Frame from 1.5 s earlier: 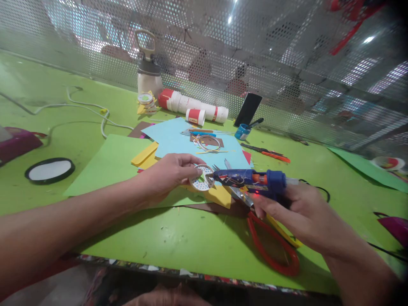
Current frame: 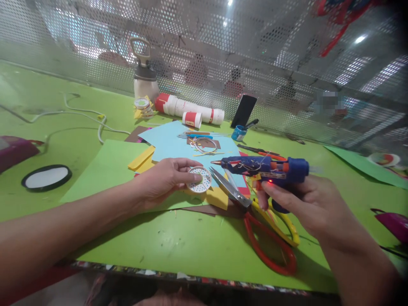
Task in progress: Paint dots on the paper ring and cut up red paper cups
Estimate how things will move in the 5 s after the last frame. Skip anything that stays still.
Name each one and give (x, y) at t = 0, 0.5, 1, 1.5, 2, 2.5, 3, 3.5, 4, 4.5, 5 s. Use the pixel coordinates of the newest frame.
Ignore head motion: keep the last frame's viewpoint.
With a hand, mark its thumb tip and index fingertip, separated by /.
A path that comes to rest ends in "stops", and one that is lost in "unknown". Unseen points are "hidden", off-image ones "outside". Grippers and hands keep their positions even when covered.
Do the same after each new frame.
dotted paper cup ring: (199, 179) (197, 179) (195, 177) (196, 177) (196, 177) (196, 176) (195, 177) (195, 175) (191, 173) (195, 179) (207, 183)
blue hot glue gun: (266, 168) (275, 166) (276, 165) (279, 160) (279, 160) (279, 160) (280, 150) (268, 151) (256, 154) (261, 156) (261, 156)
left hand: (207, 178)/(206, 169) (205, 178)/(202, 167) (203, 177)/(201, 168) (202, 179)/(201, 167) (202, 183)/(202, 167) (200, 172)/(201, 165) (203, 184)/(202, 166) (200, 181)/(201, 164) (198, 165)/(202, 161) (198, 171)/(206, 165) (196, 160)/(211, 160)
right hand: (260, 184)/(267, 207) (266, 182)/(269, 203) (268, 183)/(270, 202) (272, 177)/(270, 192) (271, 177)/(269, 191) (271, 177)/(270, 193) (273, 161)/(272, 173) (262, 157)/(265, 154) (256, 154)/(259, 149) (203, 199)/(204, 160) (208, 198)/(211, 159)

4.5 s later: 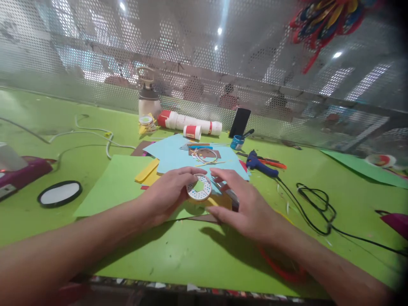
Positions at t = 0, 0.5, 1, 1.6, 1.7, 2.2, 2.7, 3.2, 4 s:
dotted paper cup ring: (199, 188) (211, 190) (215, 184) (214, 183) (214, 182) (218, 180) (220, 185) (220, 185) (213, 176)
left hand: (202, 180)/(209, 174) (199, 169)/(213, 169) (213, 195)/(217, 176) (214, 185)/(219, 175) (212, 184)/(217, 172) (215, 192)/(220, 170) (213, 196)/(223, 174) (215, 202)/(222, 174) (213, 176)/(219, 176)
right hand: (208, 207)/(207, 169) (213, 205)/(213, 168) (217, 194)/(215, 166) (218, 193)/(213, 170) (219, 194)/(213, 169) (229, 200)/(221, 162) (235, 176)/(222, 184) (231, 182)/(225, 184) (227, 186)/(221, 174)

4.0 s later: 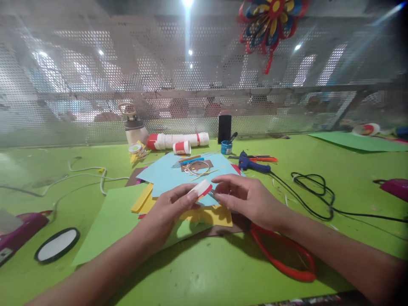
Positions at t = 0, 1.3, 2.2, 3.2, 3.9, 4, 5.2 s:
dotted paper cup ring: (201, 190) (209, 203) (222, 187) (211, 203) (211, 205) (208, 204) (204, 200)
left hand: (200, 191)/(208, 188) (207, 202)/(212, 211) (210, 204)/(216, 199) (214, 216)/(220, 196) (212, 219)/(217, 193) (208, 211)/(213, 188) (207, 215)/(205, 185)
right hand: (216, 197)/(210, 186) (219, 199)/(215, 197) (217, 192)/(220, 195) (219, 197)/(216, 199) (225, 200)/(218, 202) (225, 199)/(218, 200) (220, 190)/(216, 197)

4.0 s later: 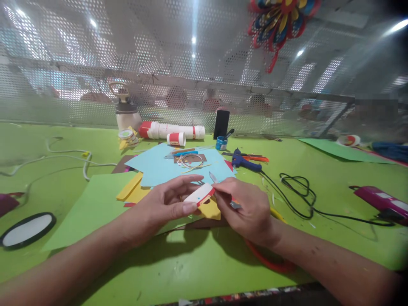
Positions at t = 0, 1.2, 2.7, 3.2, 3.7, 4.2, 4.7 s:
dotted paper cup ring: (200, 196) (196, 192) (202, 202) (195, 188) (195, 190) (200, 195) (198, 194)
left hand: (200, 204)/(206, 181) (197, 207)/(198, 178) (206, 221)/(206, 187) (199, 203)/(197, 182) (196, 193)/(202, 191) (184, 178)/(203, 187) (200, 194)/(206, 187)
right hand: (217, 193)/(210, 193) (213, 183)/(209, 190) (208, 189)/(207, 199) (209, 182)/(209, 197) (212, 195)/(208, 197) (216, 192)/(216, 204) (212, 197)/(214, 209)

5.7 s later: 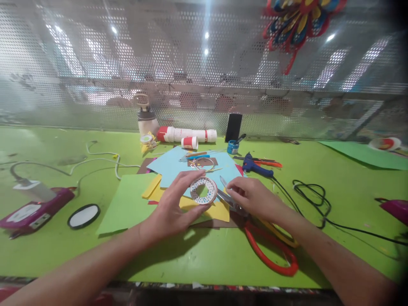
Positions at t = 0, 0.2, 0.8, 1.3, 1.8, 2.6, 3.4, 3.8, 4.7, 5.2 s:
dotted paper cup ring: (203, 191) (203, 190) (201, 188) (202, 190) (204, 194) (209, 198) (213, 192) (212, 197) (207, 197) (207, 197)
left hand: (205, 204)/(206, 172) (204, 205)/(205, 172) (202, 201)/(203, 170) (203, 202)/(206, 173) (205, 205)/(208, 175) (209, 211)/(214, 178) (208, 210)/(211, 179) (207, 209)/(214, 181) (208, 209)/(210, 181) (209, 207)/(211, 185)
right hand: (229, 190)/(228, 195) (227, 191)/(226, 196) (229, 187)/(229, 193) (229, 186)/(229, 193) (226, 192)/(222, 197) (217, 203)/(215, 205) (212, 207)/(216, 208) (209, 214)/(206, 207) (215, 197)/(215, 205) (215, 202)/(211, 204)

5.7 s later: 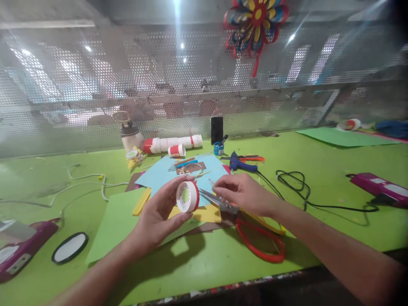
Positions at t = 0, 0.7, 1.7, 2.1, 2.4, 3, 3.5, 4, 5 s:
dotted paper cup ring: (187, 196) (180, 194) (156, 179) (162, 180) (166, 181) (172, 182) (173, 189) (174, 190) (170, 184)
scissors with red and yellow handles: (238, 213) (238, 214) (228, 203) (230, 205) (232, 204) (232, 209) (231, 206) (235, 207) (237, 211)
left hand: (190, 212)/(189, 180) (184, 206)/(184, 178) (160, 198)/(161, 163) (165, 197)/(167, 165) (169, 198)/(168, 166) (179, 189)/(182, 170) (180, 203)/(184, 173) (176, 205)/(184, 175) (175, 199)/(177, 169)
right hand: (213, 189)/(214, 196) (256, 230)/(236, 210) (231, 213)/(219, 198) (227, 214)/(221, 205) (232, 213)/(223, 199) (227, 213)/(220, 204) (231, 211)/(223, 202) (235, 213)/(224, 203) (238, 217)/(226, 208)

